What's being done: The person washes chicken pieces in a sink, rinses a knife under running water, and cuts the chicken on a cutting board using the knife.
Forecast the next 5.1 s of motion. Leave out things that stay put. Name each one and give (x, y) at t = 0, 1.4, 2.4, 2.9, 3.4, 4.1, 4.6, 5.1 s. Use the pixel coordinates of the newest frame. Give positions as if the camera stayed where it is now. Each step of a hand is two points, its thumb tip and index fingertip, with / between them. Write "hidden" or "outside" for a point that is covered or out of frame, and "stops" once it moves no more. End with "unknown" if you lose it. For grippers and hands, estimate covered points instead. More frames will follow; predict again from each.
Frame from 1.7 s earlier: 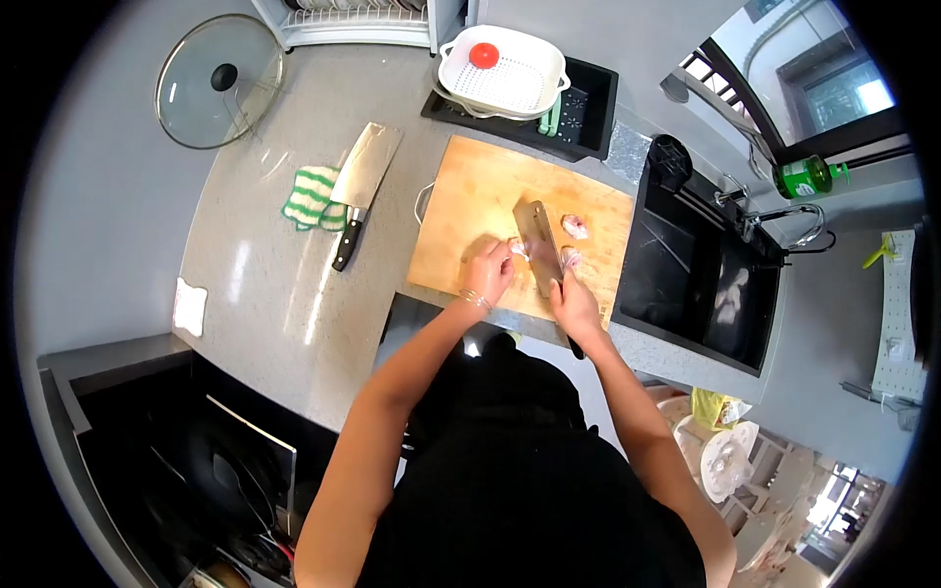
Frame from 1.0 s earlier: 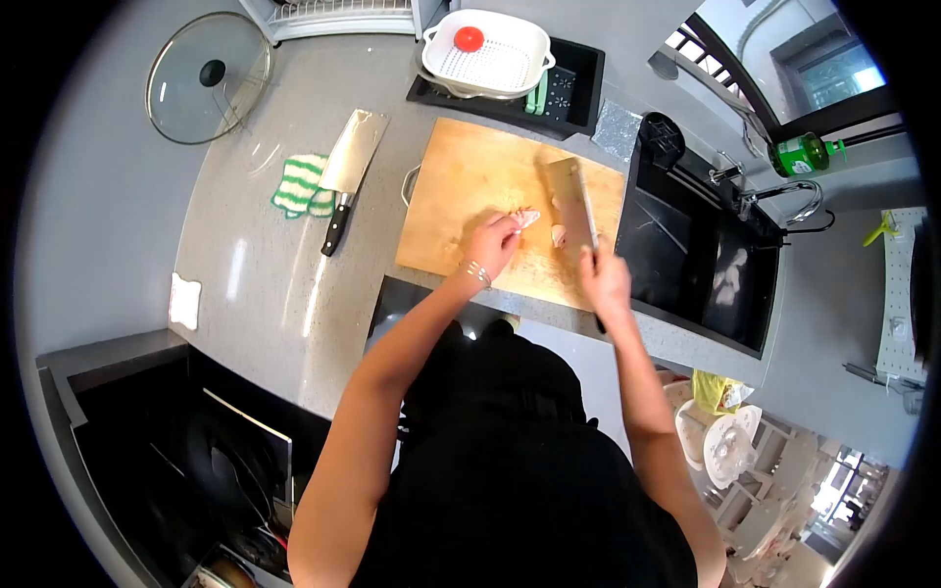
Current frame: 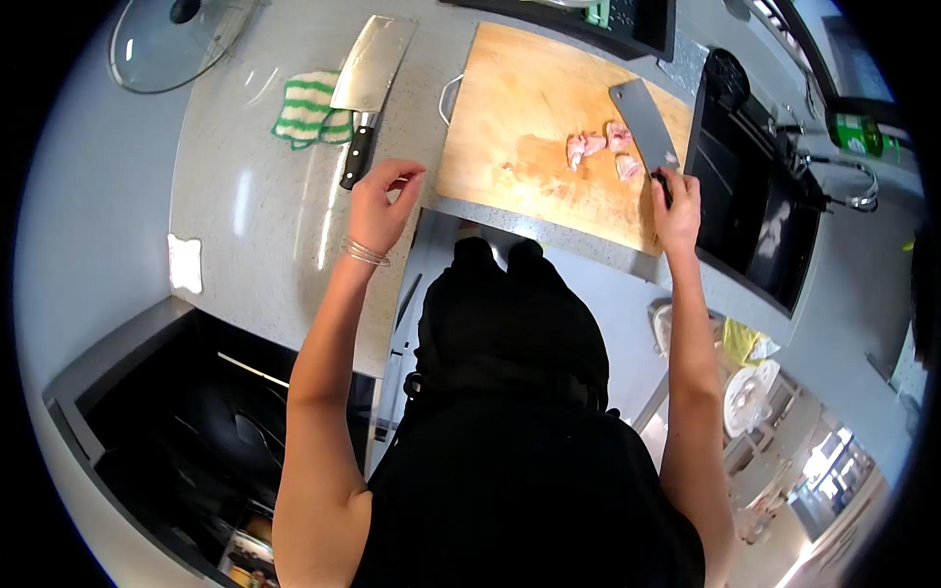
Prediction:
left hand: (417, 177)/(421, 169) (644, 354)/(650, 348) (714, 416)/(714, 414) (700, 463)/(700, 460) (705, 452)/(708, 448) (634, 411)/(638, 406) (574, 421)/(578, 414) (564, 419)/(563, 413)
right hand: (660, 186)/(669, 172) (546, 443)/(544, 441) (593, 461)/(592, 457) (578, 487)/(576, 484) (649, 475)/(647, 476) (675, 430)/(672, 428) (714, 386)/(710, 384) (738, 341)/(732, 338)

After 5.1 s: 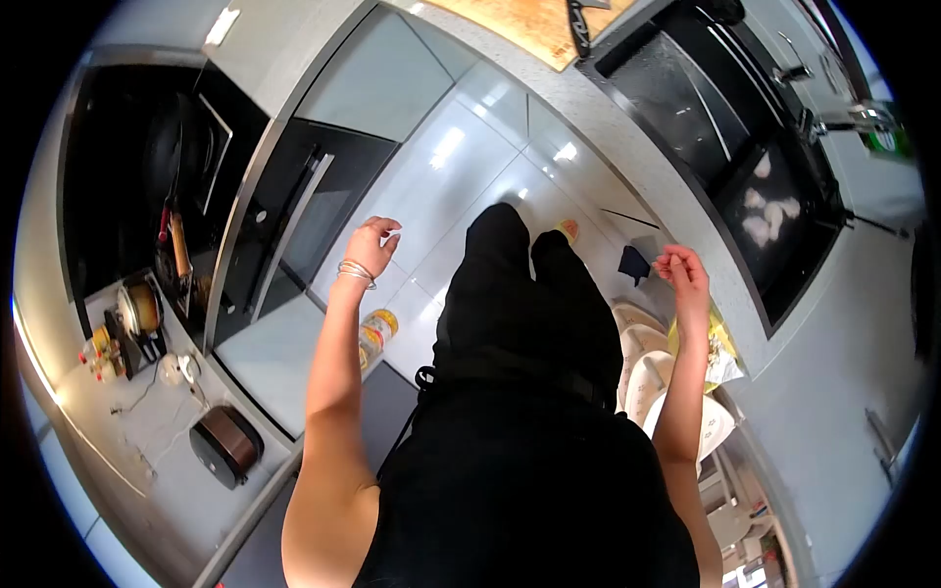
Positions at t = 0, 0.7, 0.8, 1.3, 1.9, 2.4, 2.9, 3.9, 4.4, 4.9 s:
dark steel cleaver with black handle: (579, 18) (579, 18) (579, 18) (579, 18) (579, 18) (579, 18) (579, 18) (579, 18) outside outside
raw chicken drumstick: (762, 166) (762, 166) (762, 166) (762, 166) (762, 166) (781, 177) (802, 189) outside outside outside
left hand: (395, 238)/(397, 228) (340, 172)/(341, 165) (342, 172)/(344, 165) (399, 77)/(406, 69) (533, 2)/outside outside outside outside outside outside
right hand: (675, 256)/(666, 249) (575, 139)/(567, 137) (545, 131)/(538, 131) (605, 172)/(598, 167) (755, 222)/(755, 216) (757, 177)/(764, 162) (808, 191)/(800, 179) outside outside outside

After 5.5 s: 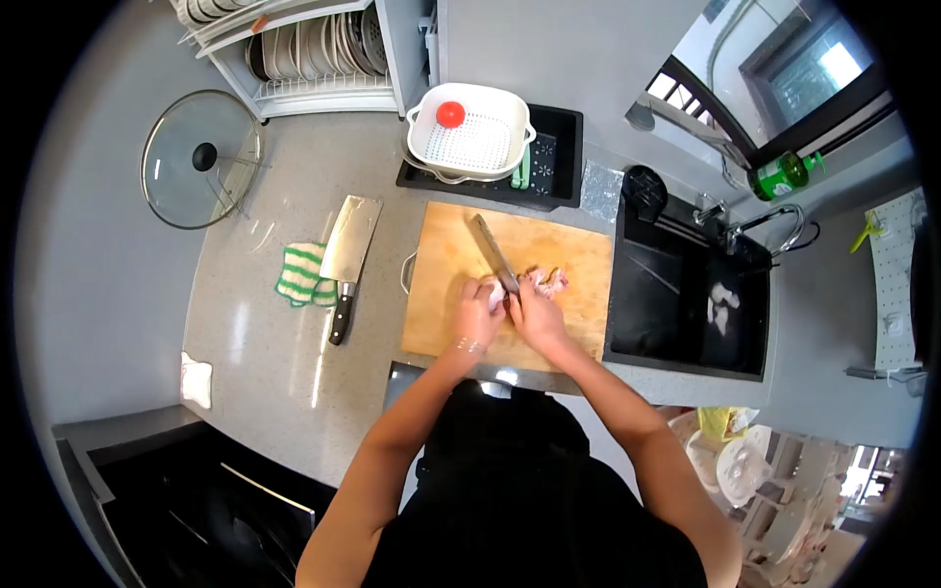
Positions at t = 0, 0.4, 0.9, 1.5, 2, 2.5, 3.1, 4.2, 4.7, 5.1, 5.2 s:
dark steel cleaver with black handle: (498, 262) (500, 267) (504, 269) (527, 317) (547, 299) (577, 324) (551, 323) (522, 282) (502, 260) (501, 270) (502, 269)
raw chicken drumstick: (493, 293) (495, 292) (496, 292) (463, 284) (462, 291) (467, 289) (480, 297) (480, 284) (481, 279) stops
left hand: (496, 302)/(493, 287) (497, 303)/(494, 288) (498, 304)/(495, 289) (461, 292)/(454, 279) (457, 306)/(450, 292) (461, 302)/(456, 293) (477, 303)/(474, 284) (470, 297)/(472, 284) (476, 289)/(475, 283) stops
right hand: (511, 296)/(521, 289) (517, 303)/(528, 287) (518, 305)/(528, 293) (549, 356)/(562, 353) (565, 335)/(575, 331) (583, 360)/(593, 358) (561, 362)/(574, 366) (536, 326)/(548, 322) (516, 299)/(528, 293) (526, 308)/(530, 285) (529, 307)/(532, 279)

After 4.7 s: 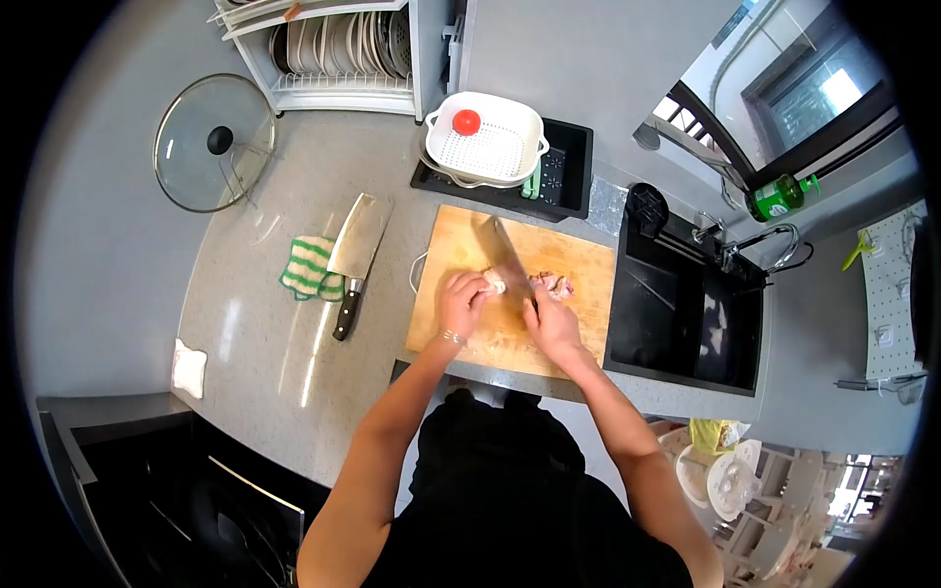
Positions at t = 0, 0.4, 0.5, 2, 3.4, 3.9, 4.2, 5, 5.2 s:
dark steel cleaver with black handle: (512, 265) (509, 274) (511, 272) (494, 263) (493, 258) (535, 288) (490, 261) (493, 261) (506, 265)
raw chicken drumstick: (493, 281) (494, 280) (494, 279) (494, 282) (494, 303) (483, 287) stops
left hand: (486, 291)/(485, 285) (487, 290)/(486, 285) (487, 291)/(485, 285) (487, 289)/(489, 279) (483, 312)/(492, 297) (477, 288)/(465, 274) (484, 302)/(476, 289) (483, 290)/(484, 283) (481, 293)/(483, 285)
right hand: (526, 301)/(538, 296) (535, 311)/(539, 289) (538, 310)/(542, 283) (516, 292)/(526, 287) (514, 291)/(518, 282) (551, 320)/(558, 308) (514, 304)/(522, 299) (512, 300)/(521, 289) (518, 285)/(523, 270)

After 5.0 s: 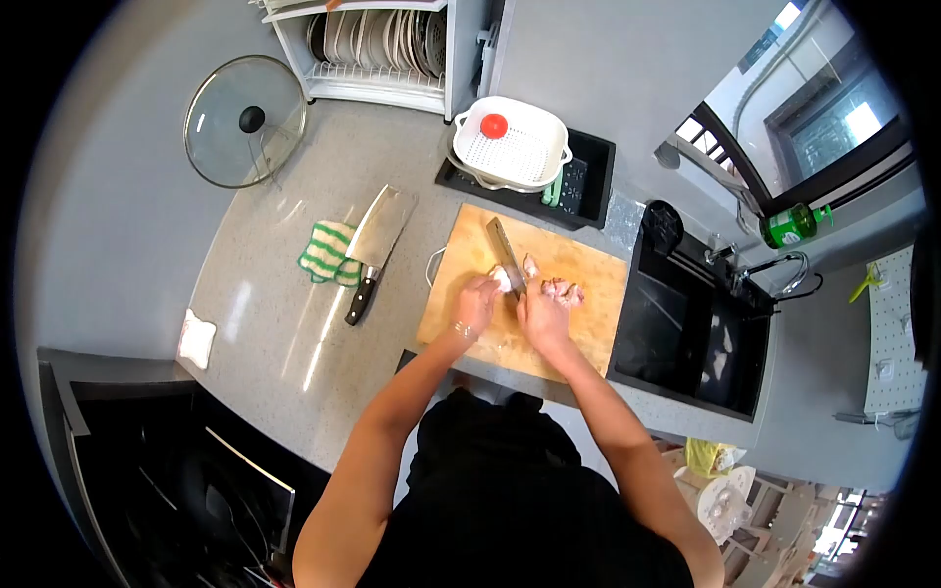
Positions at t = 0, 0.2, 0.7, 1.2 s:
dark steel cleaver with black handle: (509, 262) (521, 267) (507, 258) (535, 205)
right hand: (524, 301)/(533, 292) (531, 287)/(537, 273) (521, 296)/(529, 279) (532, 265)/(545, 265)

